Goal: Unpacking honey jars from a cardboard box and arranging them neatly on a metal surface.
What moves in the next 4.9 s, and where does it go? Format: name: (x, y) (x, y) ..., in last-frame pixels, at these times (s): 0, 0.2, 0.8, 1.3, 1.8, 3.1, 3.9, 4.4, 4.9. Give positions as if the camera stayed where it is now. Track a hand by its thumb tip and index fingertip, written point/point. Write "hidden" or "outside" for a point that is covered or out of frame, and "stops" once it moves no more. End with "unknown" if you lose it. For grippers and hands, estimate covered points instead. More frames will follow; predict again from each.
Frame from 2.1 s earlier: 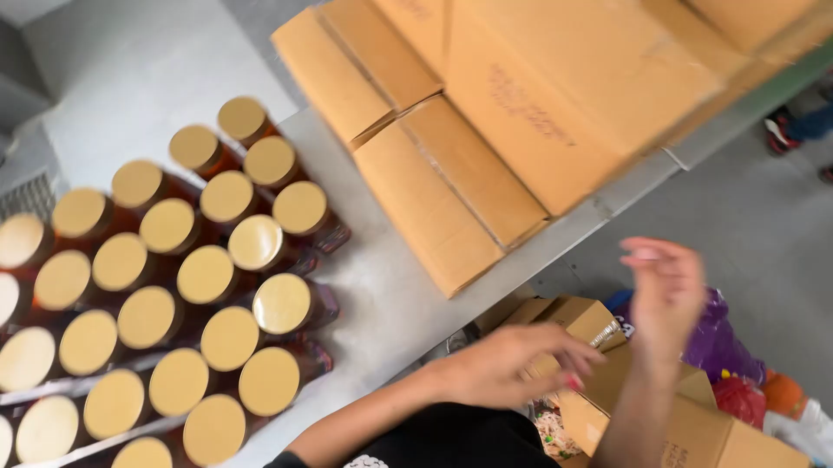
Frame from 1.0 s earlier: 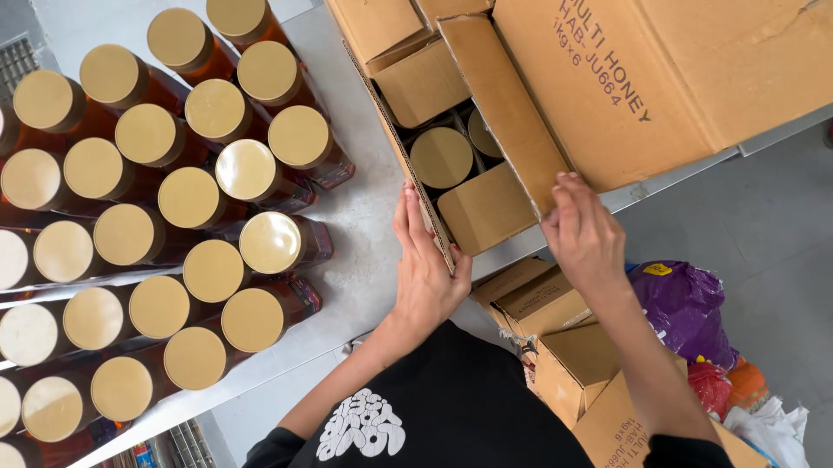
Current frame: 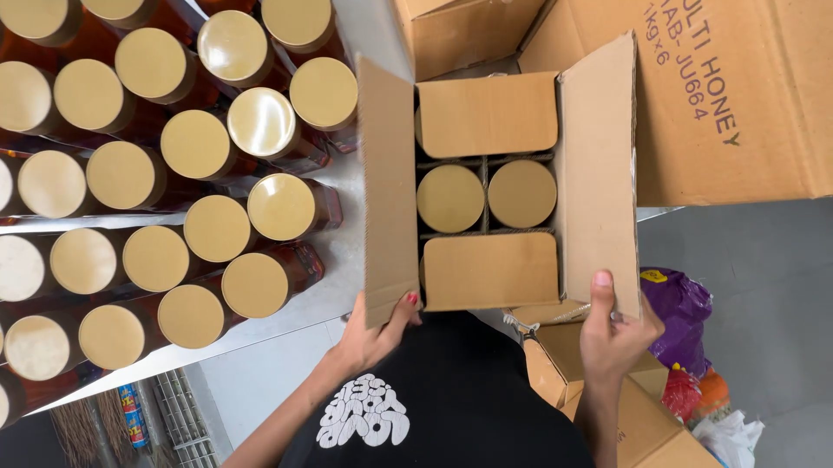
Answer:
cardboard honey box: (488, 192) (482, 196) (432, 216) (390, 240) (447, 227) (496, 235) (466, 295) (426, 257) (433, 253)
gold-lidded honey jar: hidden hidden hidden (434, 270) (452, 268) (465, 271) (373, 208) (267, 133) (339, 157)
left hand: (410, 299)/(412, 310) (385, 304)/(374, 269) (374, 286)/(387, 247) (391, 274)/(380, 233) (430, 291)/(468, 244) (440, 282)/(515, 242) unknown
right hand: (604, 274)/(605, 273) (597, 289)/(597, 293) (489, 251)/(512, 222) (501, 315)/(497, 285) (467, 346)/(494, 269) (480, 328)/(508, 277) (471, 322)/(502, 261) (475, 311)/(497, 262) (473, 308)/(493, 259)

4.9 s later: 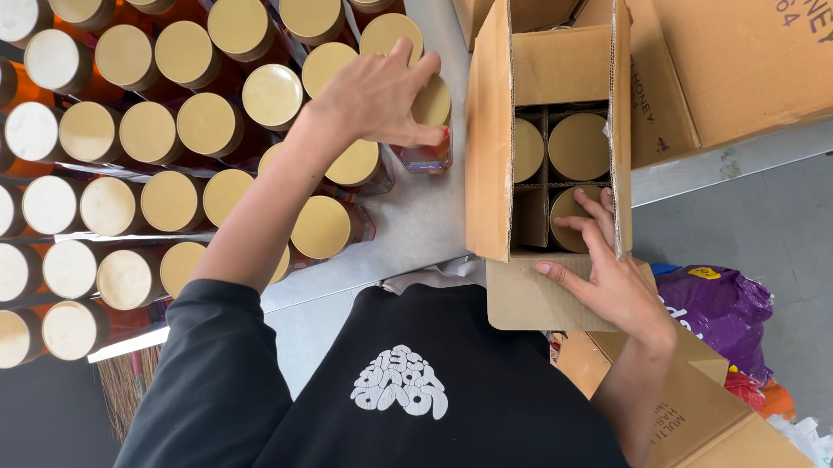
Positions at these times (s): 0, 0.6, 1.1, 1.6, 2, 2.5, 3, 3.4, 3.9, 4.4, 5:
cardboard honey box: (552, 156) (552, 155) (556, 160) (539, 170) (538, 167) (530, 168) (552, 174) (554, 180) (554, 191) (558, 180) (557, 181)
gold-lidded honey jar: (424, 114) (410, 137) (386, 167) stops
gold-lidded honey jar: outside outside outside outside outside outside (186, 8) outside stops
left hand: (439, 130)/(422, 63) (382, 162)/(434, 125) (432, 243)/(450, 148) (484, 262)/(449, 216) (496, 262)/(488, 266) (283, 89)/(264, 46) (239, 41)/outside (240, 36)/outside (278, 28)/outside (325, 1)/outside outside
right hand: (541, 268)/(561, 223) (544, 273)/(562, 227) (571, 245)/(586, 228) (582, 247)/(592, 243) (579, 227)/(583, 219) (532, 256)/(541, 213) (557, 251)/(567, 223) (561, 252)/(571, 231) (558, 264)/(569, 233) (569, 257)/(570, 223) (583, 262)/(568, 222)

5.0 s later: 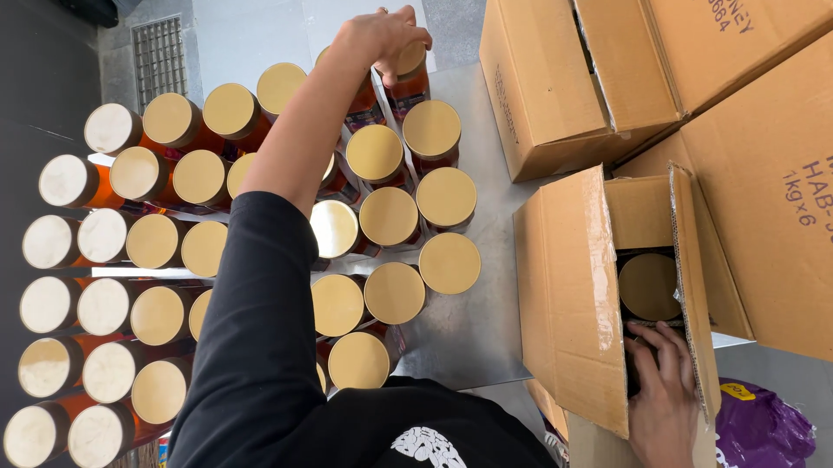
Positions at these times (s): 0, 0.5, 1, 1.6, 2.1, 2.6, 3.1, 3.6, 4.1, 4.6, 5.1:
gold-lidded honey jar: (375, 152) (380, 146) (384, 140) (368, 114) (359, 111) stops
gold-lidded honey jar: (431, 127) (431, 127) (431, 127) (431, 127) (436, 121) (418, 105) stops
gold-lidded honey jar: (316, 162) (316, 162) (316, 162) (316, 162) (316, 162) (316, 162) (308, 147) (315, 126) stops
gold-lidded honey jar: (247, 177) (247, 177) (247, 177) (247, 177) (247, 177) (247, 177) (247, 177) (247, 177) (252, 165) (248, 148) (252, 139)
left hand: (382, 85)/(430, 43) (382, 174)/(393, 113) (399, 175)/(383, 108) (382, 146)/(363, 86) (416, 158)/(474, 132) (401, 142)/(458, 92) (330, 175)/(311, 115) (331, 158)/(302, 106) (305, 177)/(279, 101) (272, 181)/(263, 128) (273, 169)/(265, 113)
right hand: (636, 386)/(625, 342) (614, 373)/(623, 339) (603, 373)/(625, 340) (603, 372)/(627, 341) (603, 371)/(623, 339) (606, 373)/(625, 343) (595, 370)/(621, 334) (595, 375)/(623, 332) (604, 379)/(628, 334) (595, 376)/(617, 329) (598, 377)/(622, 328)

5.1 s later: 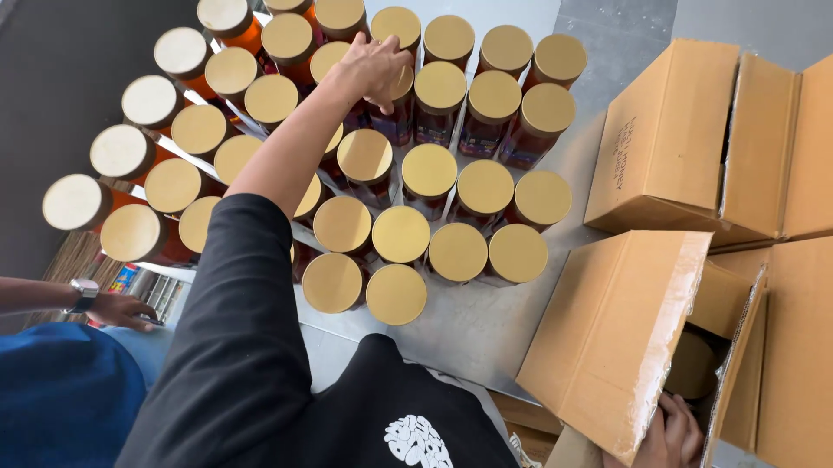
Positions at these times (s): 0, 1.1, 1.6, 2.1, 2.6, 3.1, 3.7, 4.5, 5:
cardboard honey box: (640, 351) hidden hidden (652, 345) (640, 352) (647, 352) (656, 352) stops
gold-lidded honey jar: (364, 155) (364, 155) (364, 155) (372, 152) (375, 138) stops
gold-lidded honey jar: (428, 170) (428, 170) (428, 170) (428, 170) (428, 170) (434, 175) (440, 149) (440, 141) (440, 141)
gold-lidded honey jar: (484, 187) (484, 187) (484, 187) (484, 187) (484, 187) (484, 187) (484, 187) (497, 180) (486, 158)
left hand: (386, 113)/(404, 60) (312, 168)/(334, 110) (317, 161)/(337, 101) (369, 184)/(403, 132) (375, 174)/(400, 125) (433, 210)/(460, 159) (439, 178)/(455, 129) (484, 211)/(514, 164) (480, 188)/(510, 143)

